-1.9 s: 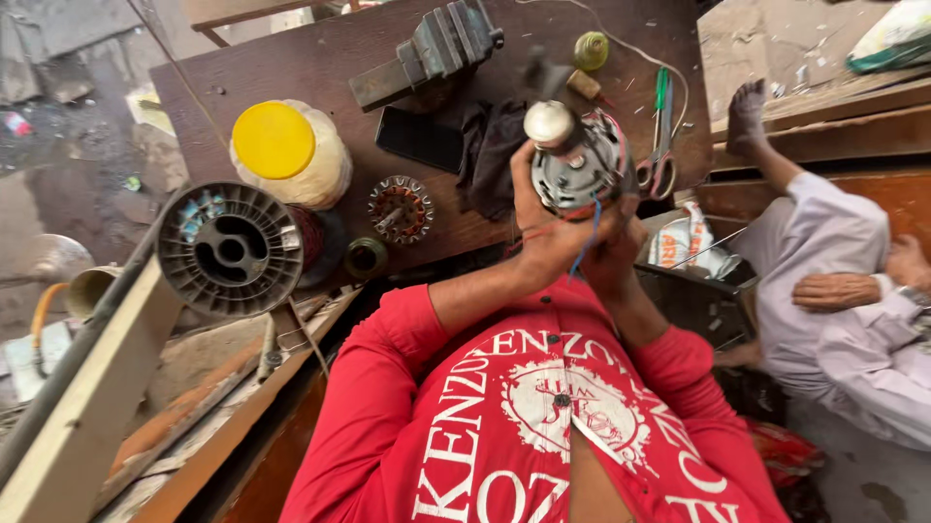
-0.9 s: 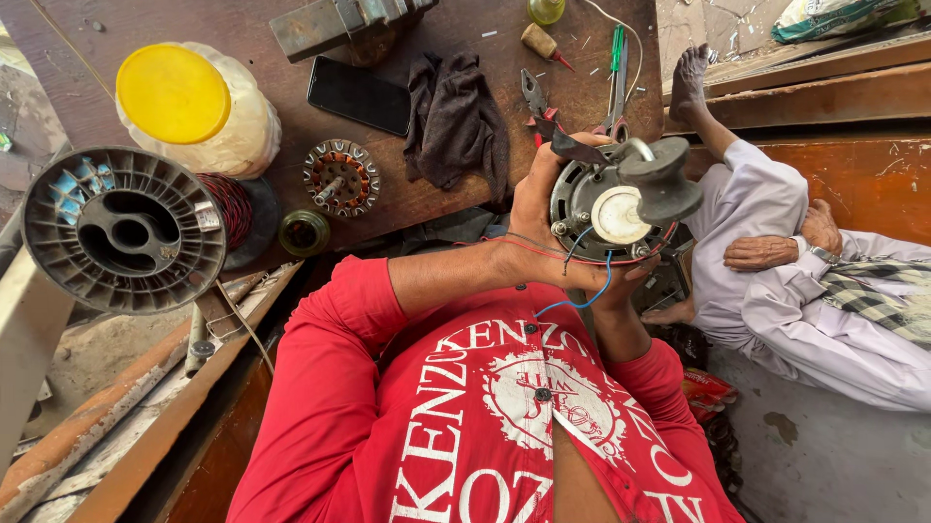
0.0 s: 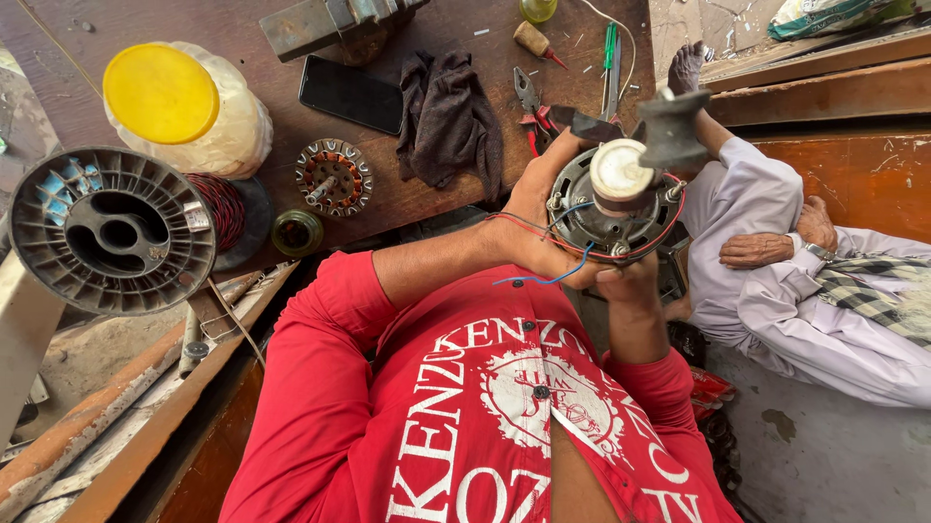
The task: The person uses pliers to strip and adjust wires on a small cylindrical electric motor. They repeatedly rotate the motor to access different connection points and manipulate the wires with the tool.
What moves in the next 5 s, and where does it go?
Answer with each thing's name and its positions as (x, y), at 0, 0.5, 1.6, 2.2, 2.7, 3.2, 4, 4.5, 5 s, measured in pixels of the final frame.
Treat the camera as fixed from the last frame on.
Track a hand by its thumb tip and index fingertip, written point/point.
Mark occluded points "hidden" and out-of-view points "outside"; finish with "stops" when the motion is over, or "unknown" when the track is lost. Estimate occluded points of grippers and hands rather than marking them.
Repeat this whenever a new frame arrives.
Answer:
cylindrical electric motor: (614, 203) (562, 144) (500, 186) (582, 220) (579, 245) (537, 205) (522, 174) (543, 134) (559, 115)
red-handled pliers: (531, 112) (531, 112) (531, 112) (531, 112) (531, 112) (531, 112) (610, 125) (623, 197) (605, 165)
left hand: (615, 260)/(623, 143) (566, 175)/(533, 81) (477, 159)/(506, 141) (593, 223)/(578, 192) (588, 236)/(573, 207) (521, 177)/(543, 168) (503, 143)/(530, 149) (530, 108)/(554, 116) (544, 88)/(564, 95)
right hand: (600, 222)/(604, 210) (553, 199)/(545, 172) (588, 181)/(636, 112) (620, 221)/(586, 146) (708, 93)/(688, 84) (553, 7)/outside (605, 161)/(620, 97) (601, 222)/(621, 194) (594, 204)/(606, 185)

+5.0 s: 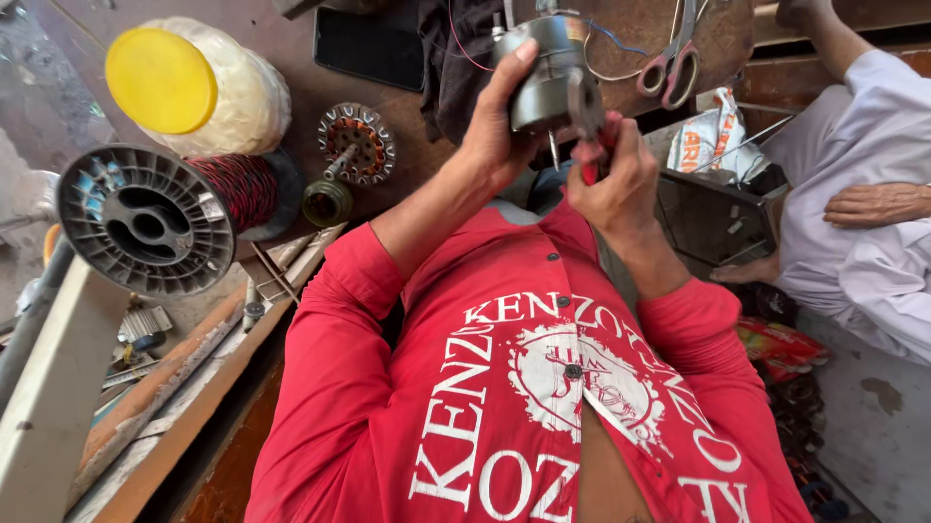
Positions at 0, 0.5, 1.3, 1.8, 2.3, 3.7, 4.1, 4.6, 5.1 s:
cylindrical electric motor: (543, 73) (510, 46) (538, 35) (531, 39) (532, 40) (543, 59) (542, 51) (502, 53) (494, 56)
red-handled pliers: (591, 134) (607, 57) (607, 57) (607, 57) (607, 57) hidden hidden (571, 72) (576, 135)
left hand: (518, 45)/(553, 45) (493, 31)/(506, 17) (531, 40)/outside (527, 22)/(528, 13) (533, 26)/(512, 6) (573, 73)/outside (558, 19)/outside (452, 41)/(520, 22) (433, 33)/(518, 17)
right hand: (600, 168)/(616, 145) (575, 89)/(597, 66) (574, 100)/(554, 107) (573, 96)/(567, 72) (565, 98)/(577, 82) (564, 130)/(553, 137) (569, 109)/(563, 111) (562, 136)/(597, 64) (538, 168)/(558, 137)

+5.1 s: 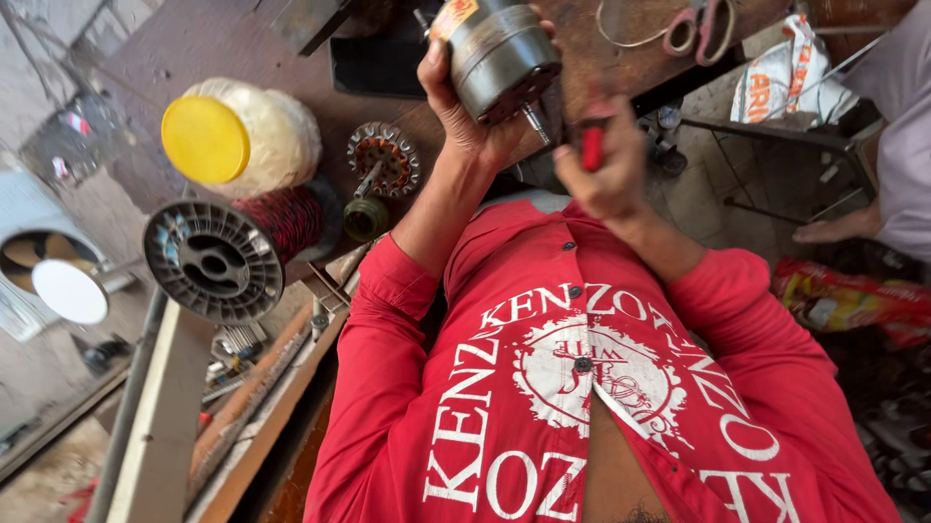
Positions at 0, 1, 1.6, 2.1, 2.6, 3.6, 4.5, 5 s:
cylindrical electric motor: (495, 52) (487, 35) (545, 25) (544, 48) (540, 49) (520, 53) (512, 56) (520, 38)
red-handled pliers: (596, 116) (619, 22) (628, 43) (628, 43) (628, 43) (609, 47) stops
left hand: (427, 45)/(515, 5) (447, 34)/outside (532, 48)/outside (553, 76)/outside (530, 35)/(534, 20) (502, 24)/(518, 14) (501, 25)/(509, 24) (510, 18)/(509, 12)
right hand: (563, 155)/(581, 119) (600, 68)/(648, 18) (589, 89)/(611, 55) (584, 104)/(566, 99) (580, 118)/(563, 90) (604, 97)/(631, 40) (603, 82)/(635, 22) (557, 94)/(575, 70)

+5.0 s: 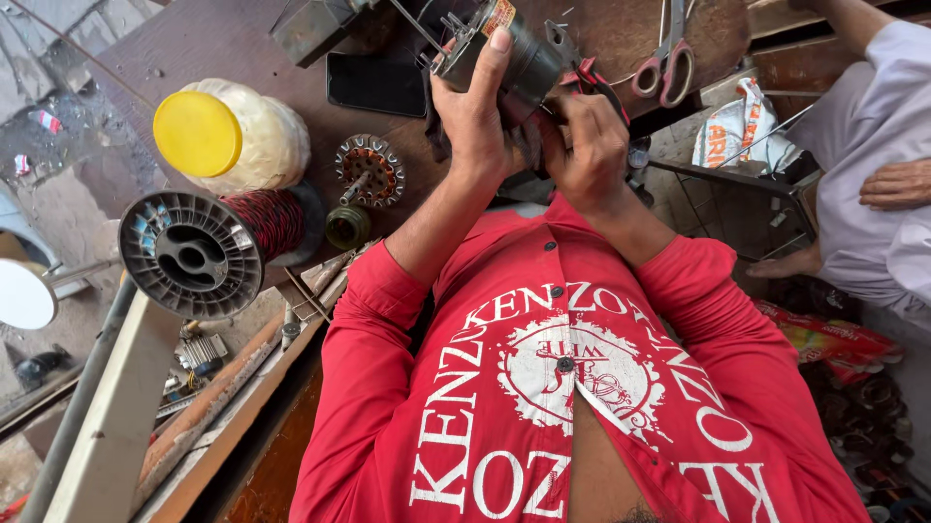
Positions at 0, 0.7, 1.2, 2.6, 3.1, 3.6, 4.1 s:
cylindrical electric motor: (505, 61) (553, 55) (574, 79) (516, 138) (516, 150) (511, 104) (531, 59)
red-handled pliers: (583, 73) hidden hidden (578, 129) (546, 139) (581, 61) hidden
left hand: (497, 42)/(496, 37) (556, 131)/(484, 47) (594, 122)/(545, 34) (460, 92)/(507, 99) (473, 99)/(512, 111) (486, 85)/(508, 69) (522, 64)/(495, 12)
right hand: (537, 115)/(554, 94) (574, 115)/(572, 140) (592, 136)/(589, 162) (596, 172)/(613, 96) (584, 165)/(567, 127) (582, 95)/(606, 48) (561, 108)/(580, 94)

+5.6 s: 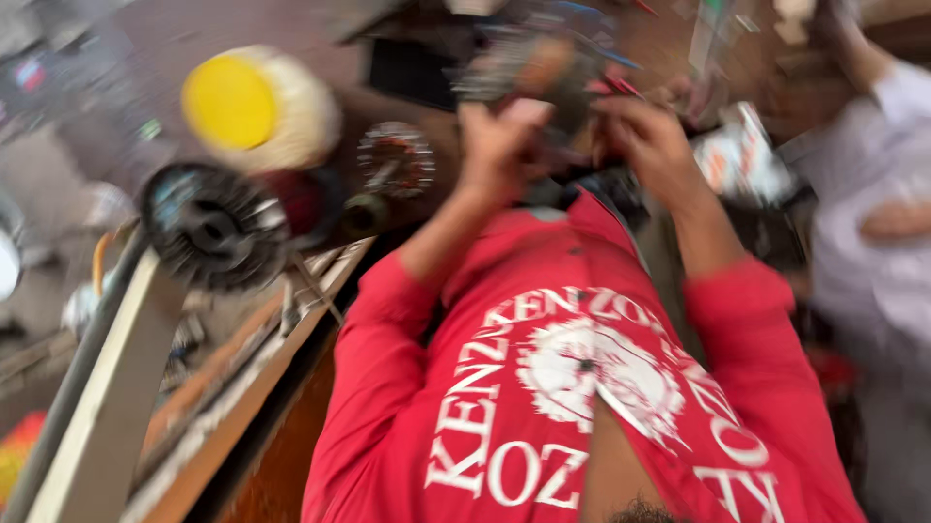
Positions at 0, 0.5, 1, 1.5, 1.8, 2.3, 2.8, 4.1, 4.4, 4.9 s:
cylindrical electric motor: (535, 84) (506, 55) (504, 36) (500, 28) (499, 38) (513, 59) (526, 60) (537, 65) (555, 48) (516, 154)
red-handled pliers: (617, 81) (611, 88) (630, 143) (658, 108) (655, 104) (592, 90) (574, 117) stops
left hand: (541, 110)/(544, 91) (464, 74)/(497, 34) (498, 59)/(491, 26) (488, 0)/outside (488, 21)/(469, 1) (488, 83)/(477, 15) (525, 104)/(471, 9) (573, 94)/(505, 25) (587, 110)/(520, 42) (500, 157)/(524, 107)
right hand: (609, 131)/(605, 117) (619, 130)/(641, 87) (624, 179)/(646, 123) (694, 130)/(704, 76) (690, 146)/(685, 91) (582, 129)/(599, 93) (562, 125)/(578, 104) (595, 118)/(601, 110) (540, 125)/(526, 97) outside

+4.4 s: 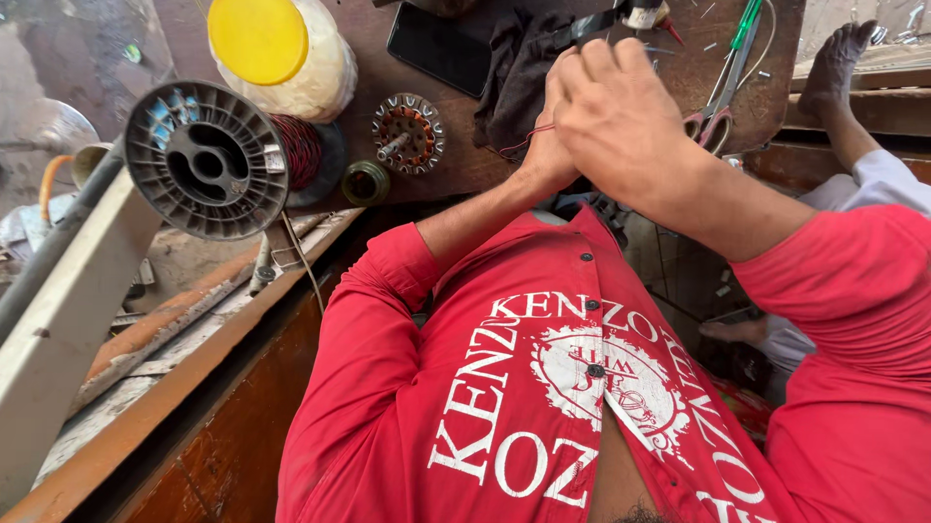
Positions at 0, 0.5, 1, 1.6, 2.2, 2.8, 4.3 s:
cylindrical electric motor: (617, 51) (552, 150) (531, 147) (573, 134) (610, 126) (590, 54) (594, 64)
left hand: (629, 120)/(578, 38) (540, 149)/(566, 105) (493, 136)/(570, 121) (570, 138)/(563, 83) (564, 146)/(618, 102) (543, 67)/(577, 44) (521, 78)/(589, 53)
right hand: (588, 125)/(580, 93) (842, 32)/(826, 28) unknown

